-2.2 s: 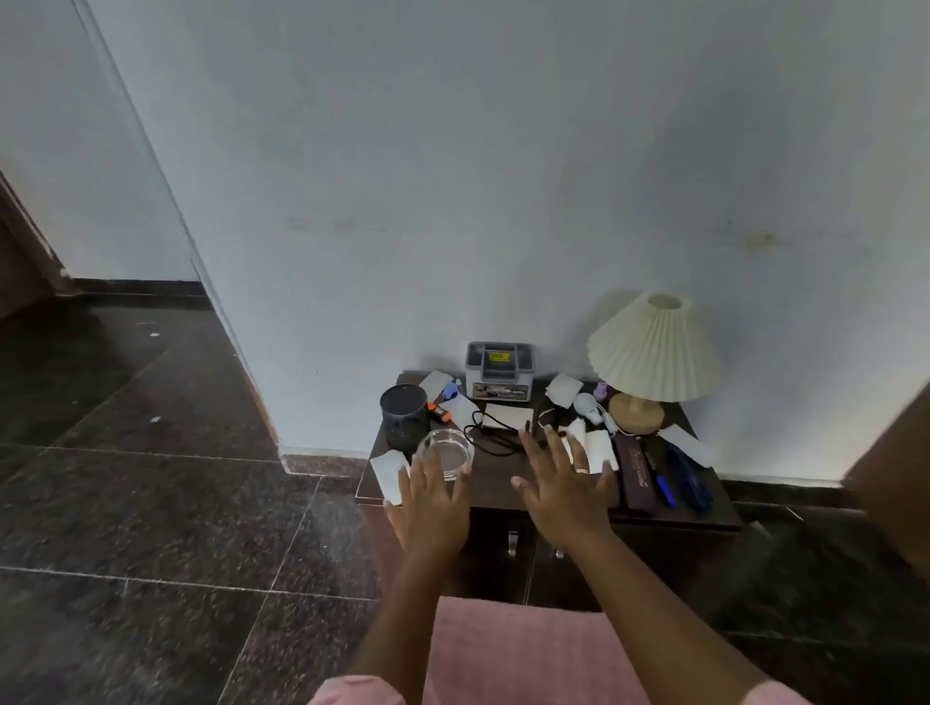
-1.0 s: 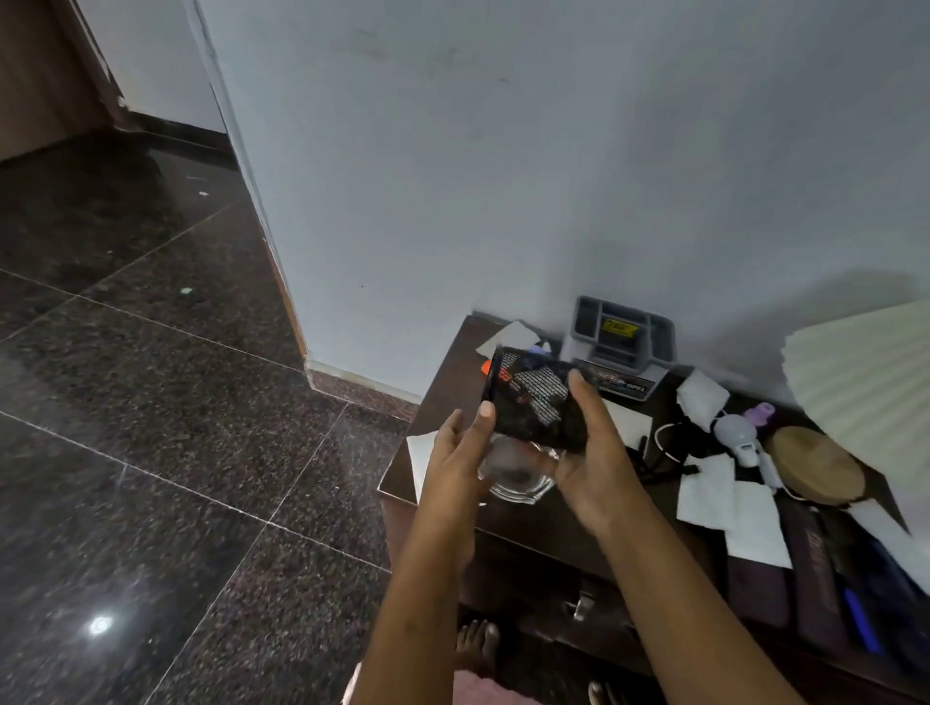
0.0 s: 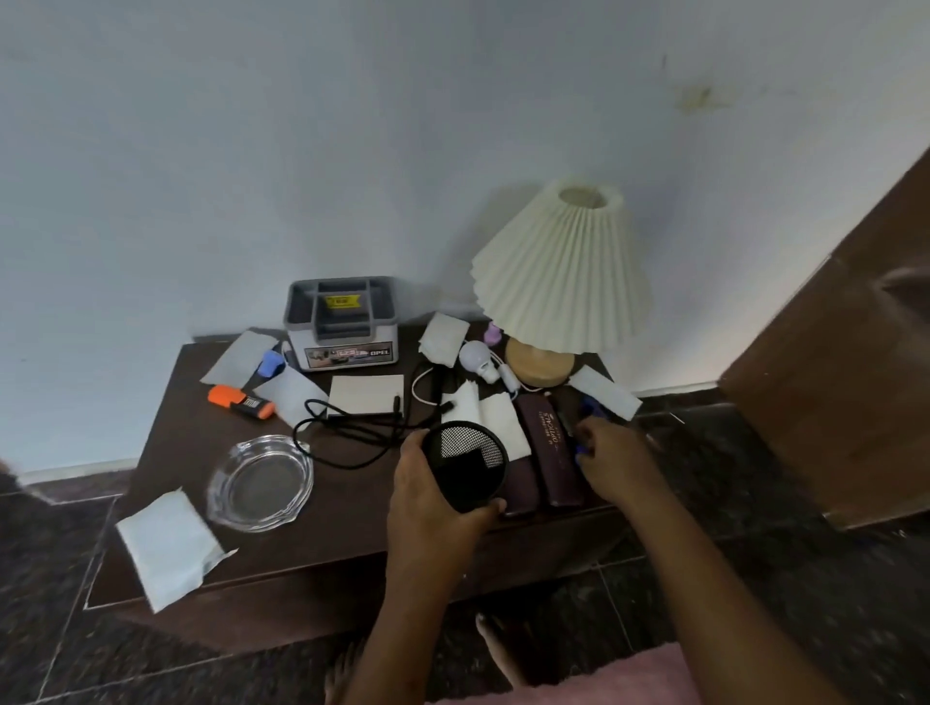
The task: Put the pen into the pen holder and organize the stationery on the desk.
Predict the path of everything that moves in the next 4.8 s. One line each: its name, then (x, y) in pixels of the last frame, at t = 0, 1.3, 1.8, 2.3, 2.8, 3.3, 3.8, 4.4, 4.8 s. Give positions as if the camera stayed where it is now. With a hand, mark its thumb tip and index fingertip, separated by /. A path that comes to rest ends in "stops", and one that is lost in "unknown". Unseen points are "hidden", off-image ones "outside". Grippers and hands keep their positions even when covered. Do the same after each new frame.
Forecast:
black mesh pen holder: (464, 465) (355, 458) (341, 459) (341, 455) (344, 456) (351, 455) (356, 455) (349, 456) (327, 449)
pen with bright blue cap: (580, 443) (417, 365) (375, 406) (325, 443) (326, 429) (332, 428) (335, 430) (331, 428) (312, 422)
dark marker pen: hidden hidden hidden hidden hidden hidden (445, 333) (368, 409) (331, 403)
left hand: (503, 506)/(433, 427) (413, 498)/(352, 419) (411, 486)/(355, 425) (405, 486)/(335, 419) (404, 485)/(327, 410) (406, 490)/(335, 411) (410, 493)/(337, 413) (405, 494)/(335, 414) (396, 481)/(327, 410)
right hand: (582, 451)/(578, 437) (407, 338)/(386, 333) (369, 418)/(348, 399) (440, 394)/(431, 371) (459, 395)/(433, 368) (448, 373)/(432, 366) (440, 352)/(441, 345) (364, 400)/(367, 394) (338, 399)/(310, 385)

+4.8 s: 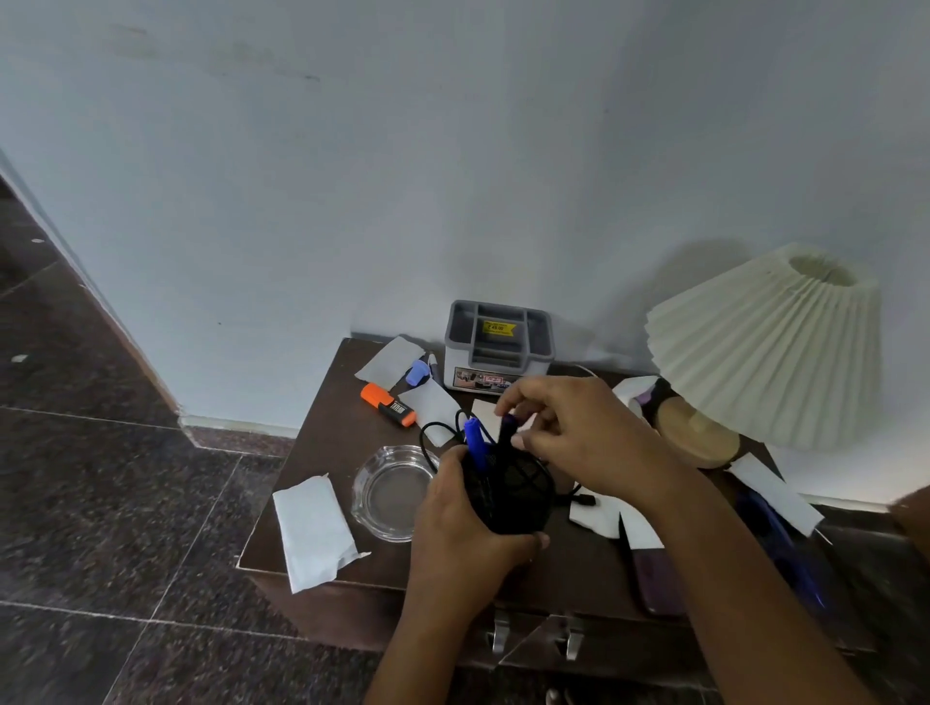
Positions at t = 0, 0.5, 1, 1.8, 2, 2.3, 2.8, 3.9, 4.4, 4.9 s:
black mesh pen holder: (510, 490) (418, 434) (322, 435) (333, 442) (344, 437) (340, 436) (352, 435) (422, 444) (495, 480) (517, 494)
pen with bright blue cap: (478, 451) (370, 409) (269, 416) (290, 414) (291, 413) (286, 420) (297, 418) (376, 412) (473, 435) (482, 448)
dark marker pen: (504, 438) (381, 395) (283, 402) (307, 398) (315, 402) (302, 403) (313, 403) (394, 402) (492, 434) (496, 443)
orange highlighter: (388, 404) (388, 404) (384, 396) (339, 407) (350, 444) (339, 447) (349, 447) (413, 451) (520, 490) (524, 505)
grey pen with white tip: (433, 363) (433, 363) (433, 363) (433, 363) (433, 363) (433, 363) (432, 372) (495, 408) (506, 438) (511, 467)
left hand: (552, 538)/(491, 440) (479, 456)/(397, 400) (378, 449)/(278, 409) (382, 454)/(301, 405) (395, 455)/(306, 406) (398, 450)/(301, 408) (407, 453)/(311, 407) (470, 483)/(399, 402) (542, 536)/(499, 441) (550, 545)/(497, 445)
right hand: (510, 435)/(489, 414) (475, 379)/(460, 374) (382, 412)/(391, 389) (330, 442)/(312, 379) (348, 382)/(343, 370) (408, 422)/(413, 417) (433, 394)/(428, 384) (493, 399)/(494, 378) (515, 420)/(518, 348) (638, 543)/(661, 493)

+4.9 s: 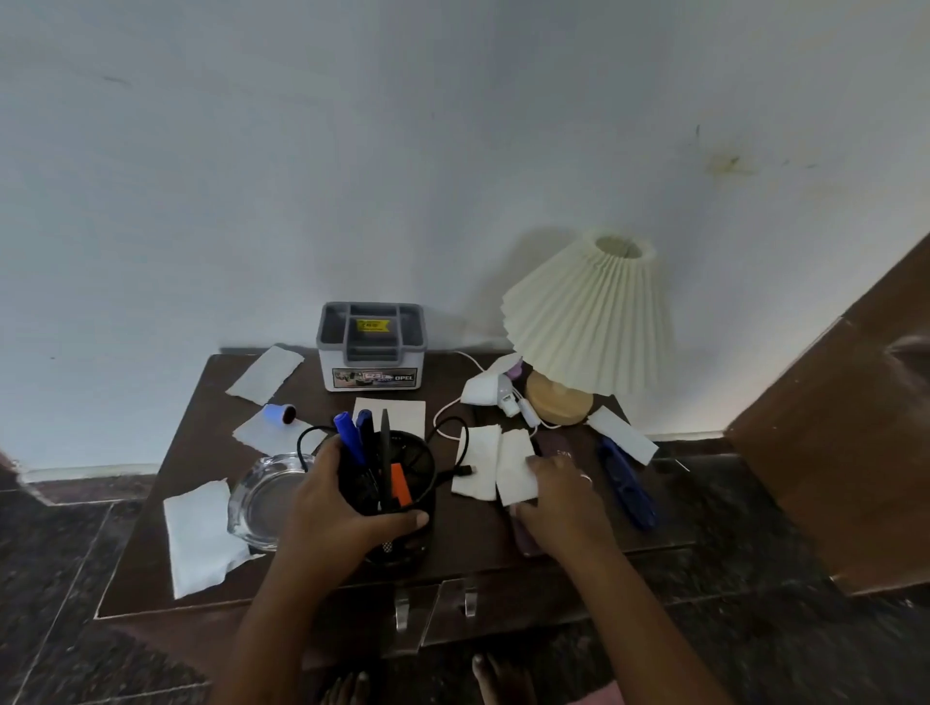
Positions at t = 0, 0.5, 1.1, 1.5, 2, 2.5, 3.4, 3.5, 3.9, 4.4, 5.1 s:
black mesh pen holder: (389, 477) (420, 479) (486, 485) (474, 488) (469, 487) (462, 488) (424, 483) (417, 483) (392, 478) (405, 480) (387, 479)
pen with bright blue cap: (352, 440) (388, 443) (460, 447) (448, 449) (442, 449) (435, 448) (391, 447) (382, 448) (355, 444) (367, 446) (348, 457)
dark marker pen: (365, 433) (396, 438) (460, 445) (452, 446) (448, 445) (441, 443) (409, 441) (401, 441) (378, 439) (390, 439) hidden
orange highlighter: (400, 486) (430, 490) (496, 494) (483, 497) (477, 497) (466, 496) (417, 492) (407, 493) (380, 489) (394, 489) (373, 483)
grey pen with white tip: (385, 454) (431, 454) (518, 454) (499, 457) (488, 457) (476, 457) (417, 460) (411, 459) (381, 454) (393, 456) (379, 456)
black pen: hidden hidden hidden hidden hidden hidden hidden hidden hidden (513, 365) (429, 485)
long white paper slip: (622, 435) (622, 435) (612, 427) (609, 429) (632, 415) (600, 434) (607, 440) stops
left hand: (423, 516)/(368, 435) (452, 533)/(405, 443) (507, 551)/(480, 456) (499, 552)/(463, 451) (494, 549)/(456, 447) (490, 546)/(451, 451) (458, 532)/(411, 452) (453, 533)/(409, 454) (429, 531)/(387, 452) (445, 528)/(395, 450) (431, 524)/(388, 455)
right hand: (512, 499)/(528, 452) (549, 450)/(552, 426) (612, 450)/(613, 479) (611, 448)/(601, 454) (638, 442)/(638, 433) (617, 453)/(606, 442) (517, 432)/(504, 411) (477, 429)/(468, 415) (456, 409)/(446, 413) (522, 333)/(521, 309) (441, 496)/(416, 479)

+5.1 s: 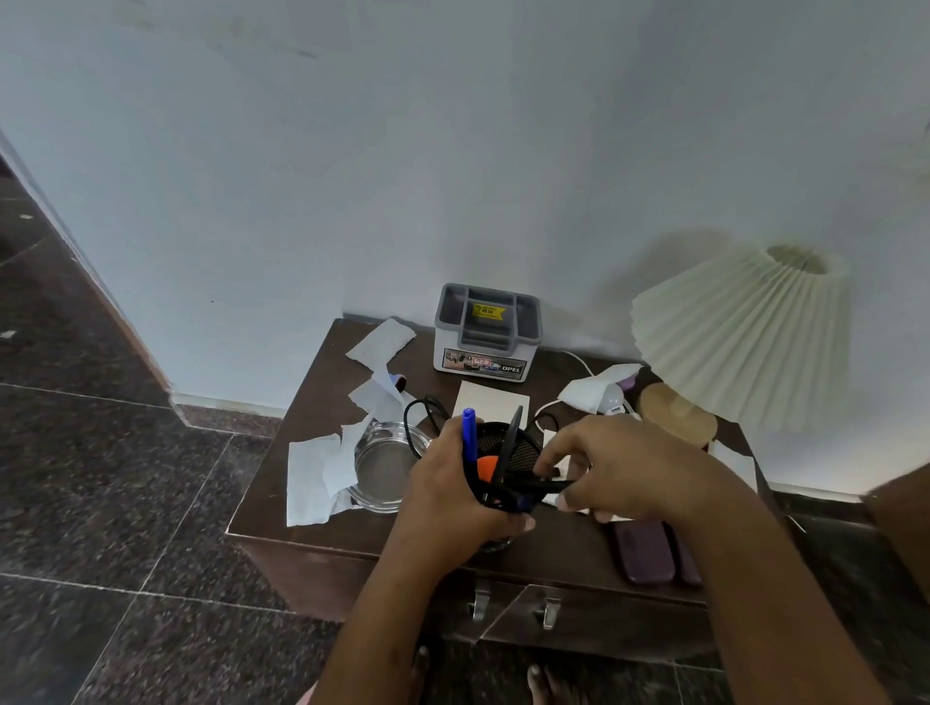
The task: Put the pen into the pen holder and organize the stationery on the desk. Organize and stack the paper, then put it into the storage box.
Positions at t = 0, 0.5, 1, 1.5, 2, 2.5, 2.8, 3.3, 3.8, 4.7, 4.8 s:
black mesh pen holder: (503, 468) (512, 469) (472, 421) (351, 389) (255, 386) (315, 334) (351, 310) (372, 296) (365, 308) stops
pen with bright blue cap: (469, 438) (478, 437) (425, 397) (300, 380) (200, 393) (276, 329) (316, 294) (341, 273) stops
orange highlighter: (488, 470) (497, 470) (472, 430) (347, 399) (264, 406) (309, 352) (342, 323) (363, 302) stops
grey pen with white tip: (507, 443) (526, 447) (468, 395) (314, 370) (219, 377) (290, 324) (328, 294) (354, 272) (353, 286) stops
black pen: (541, 484) (546, 466) (496, 374) hidden hidden hidden hidden hidden hidden hidden hidden
white paper slip: (381, 343) (381, 343) (381, 343) (381, 343) (381, 343) (394, 357) (399, 351) (396, 354) (353, 369) (256, 515) (247, 519)
left hand: (537, 525)/(503, 444) (546, 526)/(508, 431) (517, 468)/(466, 387) (368, 420)/(316, 362) (323, 393)/(229, 383) (363, 346)/(295, 321) (391, 325)/(330, 292) (389, 327)/(333, 277) (341, 387)/(329, 319) (242, 488)/(232, 482) (233, 497)/(225, 489)
right hand: (553, 499)/(527, 474) (534, 452)/(541, 442) (482, 394)/(495, 336) (325, 434)/(346, 331) (348, 373)/(359, 357) (364, 379)/(381, 393) (365, 381)/(379, 401) (369, 374)/(388, 382) (348, 382)/(338, 360) (302, 459)/(309, 432) (306, 453)/(308, 441)

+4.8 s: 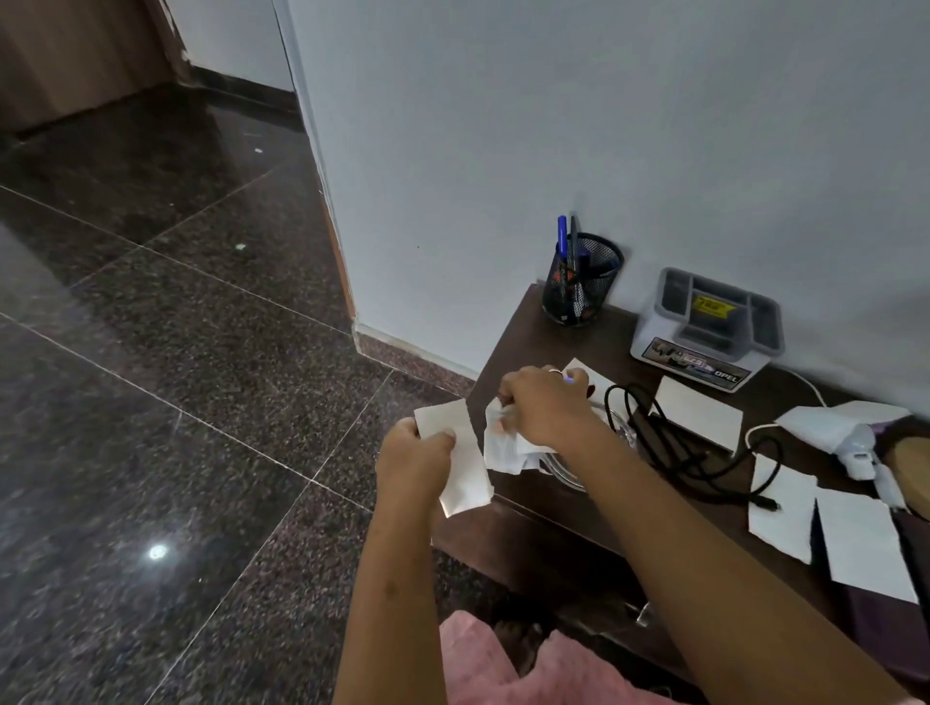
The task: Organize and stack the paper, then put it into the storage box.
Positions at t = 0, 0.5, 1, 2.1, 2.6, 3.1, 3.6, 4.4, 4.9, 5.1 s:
white paper slip: (456, 456) (464, 449) (457, 446) (475, 454) (474, 458) (479, 466) (475, 446) (479, 459) stops
white paper slip with torn corner: (507, 438) (538, 353) (493, 447) (475, 453) (475, 458) (483, 470) (475, 446) (479, 459) stops
thin white paper slip: (560, 421) (560, 421) (560, 421) (558, 398) (556, 407) (487, 413) (473, 447) (478, 459) stops
white paper slip: (593, 381) (593, 381) (593, 381) (593, 381) (593, 381) (593, 381) (593, 381) (591, 377) (638, 344) (610, 338)
left hand: (449, 434)/(447, 425) (444, 415)/(458, 419) (460, 407)/(485, 414) (457, 429)/(461, 414) (457, 432)/(463, 416) (468, 416)/(488, 412) (470, 420)/(469, 407) (466, 427)/(477, 418) (467, 428)/(475, 418) (463, 424)/(480, 426)
right hand: (502, 410)/(502, 398) (531, 355)/(530, 331) (473, 425)/(470, 403) (550, 409)/(556, 379) (537, 420)/(550, 380) (497, 420)/(473, 378) (507, 405)/(486, 369) (615, 384)/(611, 388) (645, 347)/(641, 326) (617, 341)/(594, 318)

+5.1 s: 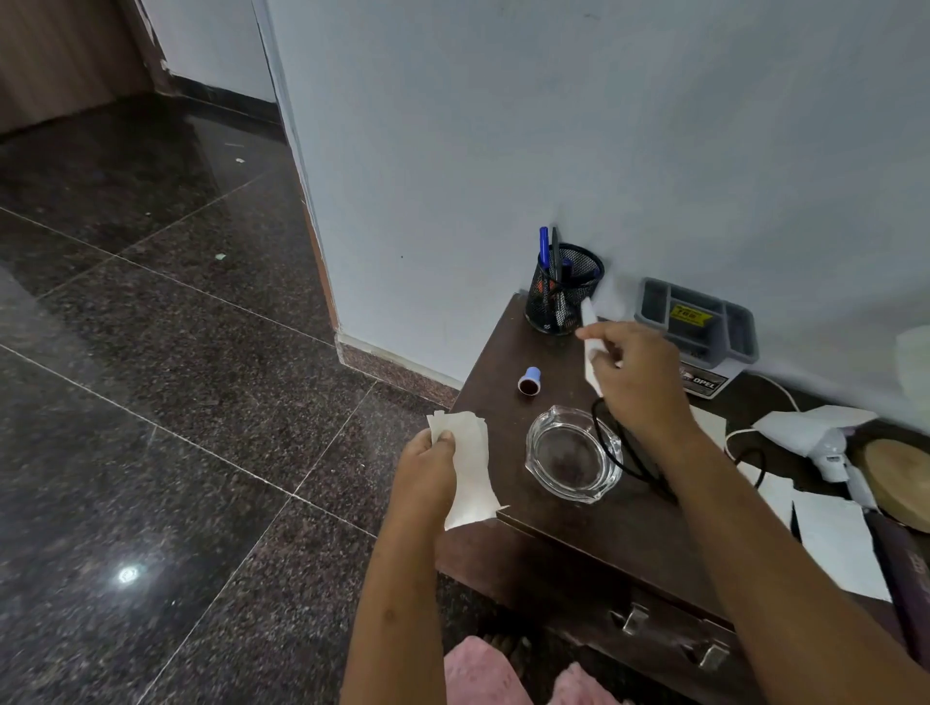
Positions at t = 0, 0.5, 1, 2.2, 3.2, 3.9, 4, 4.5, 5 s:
white paper slip: (465, 468) (457, 466) (462, 458) (477, 442) (723, 544) (711, 529) (693, 535) (703, 521) (703, 518)
white paper slip with torn corner: (465, 468) (457, 466) (462, 458) (477, 442) (723, 544) (711, 529) (693, 535) (703, 521) (703, 518)
thin white paper slip: (465, 468) (457, 466) (462, 458) (477, 442) (723, 544) (711, 529) (693, 535) (703, 521) (703, 518)
white paper slip: (591, 346) (547, 370) (490, 369) (476, 442) (724, 545) (715, 531) (697, 537) (706, 522) (706, 519)
white paper slip with ragged edge: (772, 494) (772, 494) (772, 494) (772, 494) (782, 516) (833, 494) (807, 518) (788, 546) (761, 535)
left hand: (448, 434)/(464, 435) (438, 428)/(457, 433) (437, 422)/(457, 418) (474, 415)/(485, 404) (718, 511)/(724, 499) (696, 479)/(717, 492) (674, 461)/(701, 479) (700, 450)/(737, 478) (725, 469)/(757, 496)
right hand: (598, 349)/(576, 326) (568, 387)/(560, 381) (511, 404)/(477, 378) (525, 403)/(518, 353) (738, 540)/(762, 531) (791, 496)/(795, 490) (748, 515)/(753, 510) (771, 517)/(773, 516) (739, 510)/(742, 509)

